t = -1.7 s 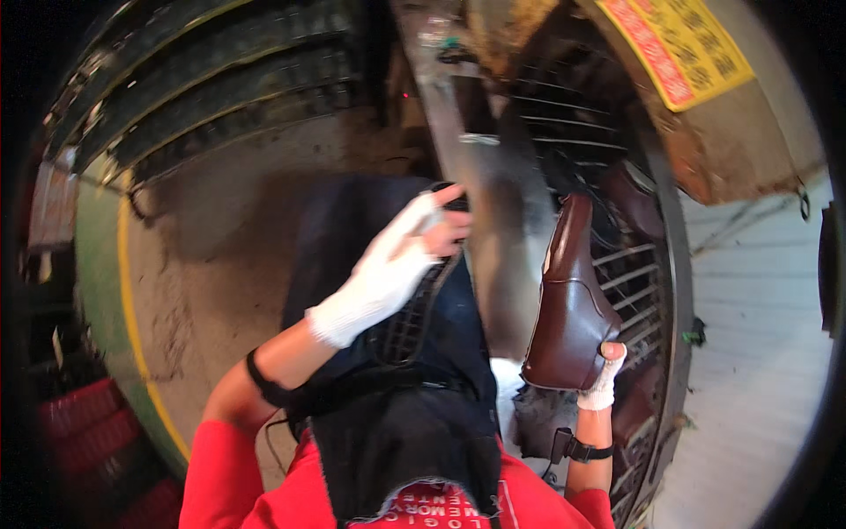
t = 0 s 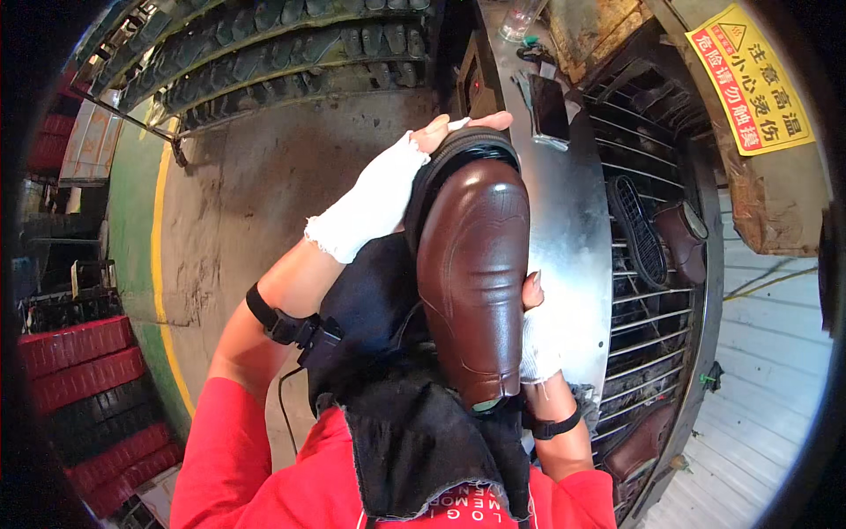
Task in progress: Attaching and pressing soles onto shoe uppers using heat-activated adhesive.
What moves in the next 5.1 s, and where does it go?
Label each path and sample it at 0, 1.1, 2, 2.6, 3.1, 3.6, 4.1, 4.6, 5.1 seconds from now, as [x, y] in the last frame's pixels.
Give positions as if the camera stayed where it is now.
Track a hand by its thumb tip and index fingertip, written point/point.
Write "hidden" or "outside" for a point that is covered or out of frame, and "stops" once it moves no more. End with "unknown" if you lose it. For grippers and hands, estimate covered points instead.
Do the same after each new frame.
black rubber sole: [443, 165] [418, 200] [573, 233] [467, 152] [513, 203] [450, 259] [445, 284] [468, 250] [469, 236]
brown leather boot upper: [473, 271] [399, 306] [514, 352] [509, 249] [559, 260] [510, 222] [460, 187] [461, 213] [460, 211]
left hand: [440, 109]/[497, 117] [324, 275]/[362, 148] [566, 333]/[577, 220] [516, 230]/[466, 118] [522, 326]/[491, 199] [408, 280]/[448, 254] [438, 299]/[454, 233] [452, 268]/[449, 210] [464, 231]/[455, 176]
right hand: [540, 264]/[483, 261] [466, 277]/[493, 295] [584, 316]/[598, 194] [518, 355]/[535, 259] [551, 368]/[569, 279] [488, 233]/[502, 191] [485, 286]/[487, 244] [484, 257]/[499, 234] [478, 227]/[486, 180]

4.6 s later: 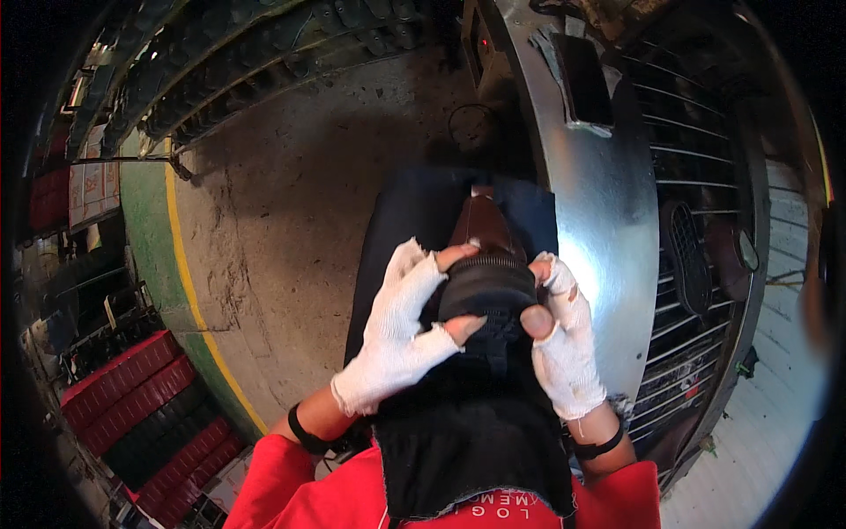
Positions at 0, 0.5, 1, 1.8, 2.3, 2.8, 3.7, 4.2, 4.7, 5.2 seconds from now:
black rubber sole: [489, 311] [490, 291] [551, 467] hidden hidden hidden hidden hidden hidden hidden
brown leather boot upper: [484, 227] [482, 223] [578, 364] [661, 462] stops
black rubber sole: [687, 258] [687, 258] [687, 258] [687, 258] [621, 274] [505, 303] [508, 284] [508, 284] [506, 295] [476, 311]
brown leather boot upper: [728, 261] [728, 261] [728, 261] [728, 261] [728, 261] [723, 256] [694, 310] [492, 380] [595, 322] [599, 331]
left hand: [471, 330]/[464, 258] [482, 294]/[469, 200] [513, 460]/[616, 385] [414, 315]/[427, 281] [484, 278]/[503, 260] [477, 343]/[488, 306] [449, 282]/[452, 241] [433, 274]/[497, 166] [518, 208]/[517, 167] [400, 134]/[511, 119]
right hand: [507, 325]/[527, 281] [501, 281]/[510, 199] [673, 328]/[603, 304] [675, 363]/[708, 348] [639, 311]/[655, 288] [721, 260]/[750, 229] [700, 331]/[702, 318] [608, 413]/[564, 336] [637, 339]/[605, 295] [664, 322]/[593, 293]

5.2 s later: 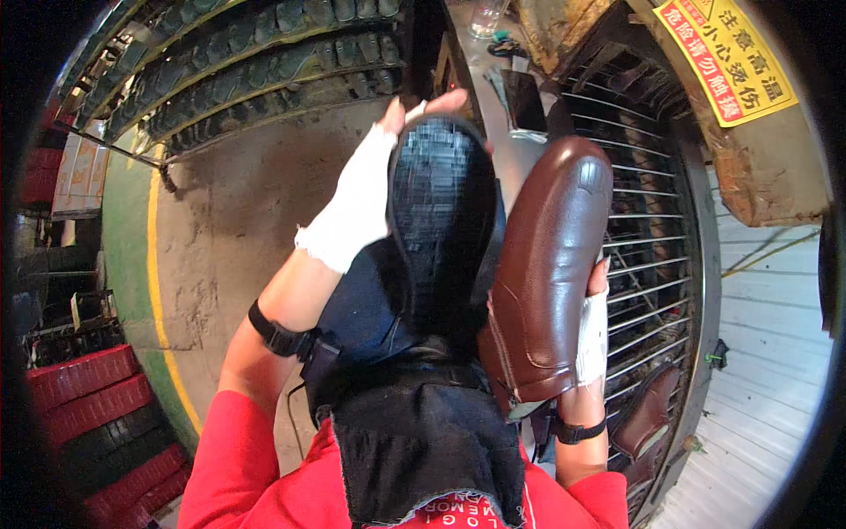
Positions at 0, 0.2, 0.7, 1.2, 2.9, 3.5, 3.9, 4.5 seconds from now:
black rubber sole: [440, 218] [433, 168] [448, 159] [412, 155] [479, 241] [484, 193] [450, 267] [440, 282]
brown leather boot upper: [549, 271] [481, 262] [483, 281] [394, 274] [546, 302] [528, 248] [497, 224] [452, 192]
left hand: [394, 102]/[463, 104] [416, 89]/[481, 100] [438, 120]/[508, 129] [328, 265]/[364, 114] [518, 318]/[456, 184] [506, 320]/[445, 187] [407, 313]/[459, 310] [435, 288]/[442, 222]
right hand: [604, 255]/[539, 246] [544, 245]/[482, 243] [542, 262]/[478, 255] [474, 269]/[447, 285] [588, 361]/[553, 310] [523, 360]/[538, 278] [511, 258]/[504, 210] [480, 265]/[482, 236]

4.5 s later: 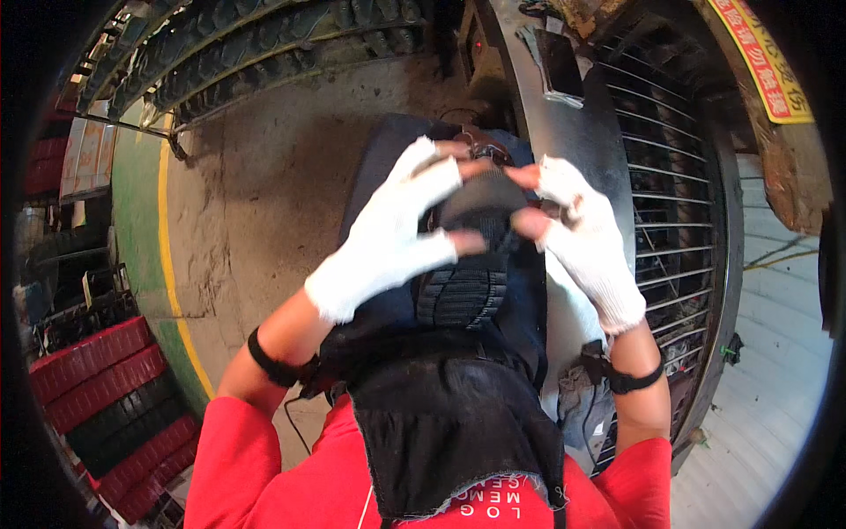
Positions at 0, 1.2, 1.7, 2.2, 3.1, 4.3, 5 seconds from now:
black rubber sole: [469, 251] [490, 176] [529, 316] [485, 281] [527, 177] [698, 427] hidden
brown leather boot upper: [484, 153] [479, 76] [563, 196] [543, 310] [574, 243] [682, 399] [682, 399]
left hand: [463, 258]/[474, 185] [491, 174]/[470, 134] [496, 353]/[561, 172] [504, 162]/[478, 106] [497, 252]/[478, 183] [466, 258]/[471, 252] [261, 410]/[437, 346]
right hand: [516, 236]/[517, 203] [504, 177]/[504, 143] [619, 242]/[564, 214] [578, 290]/[526, 268] [607, 261]/[554, 236] [558, 238]/[563, 207] [584, 149]/[601, 129]

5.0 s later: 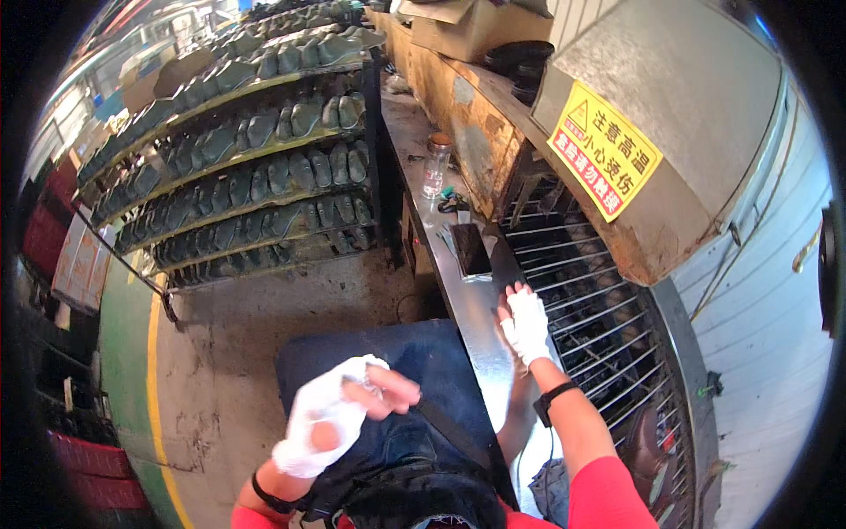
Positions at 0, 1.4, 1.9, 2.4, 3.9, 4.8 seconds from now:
left hand: [323, 424]/[384, 416] [428, 408]/[421, 406] [439, 389]/[425, 400] stops
right hand: [504, 307]/[515, 287] [497, 324]/[508, 295] [500, 319]/[508, 293] stops

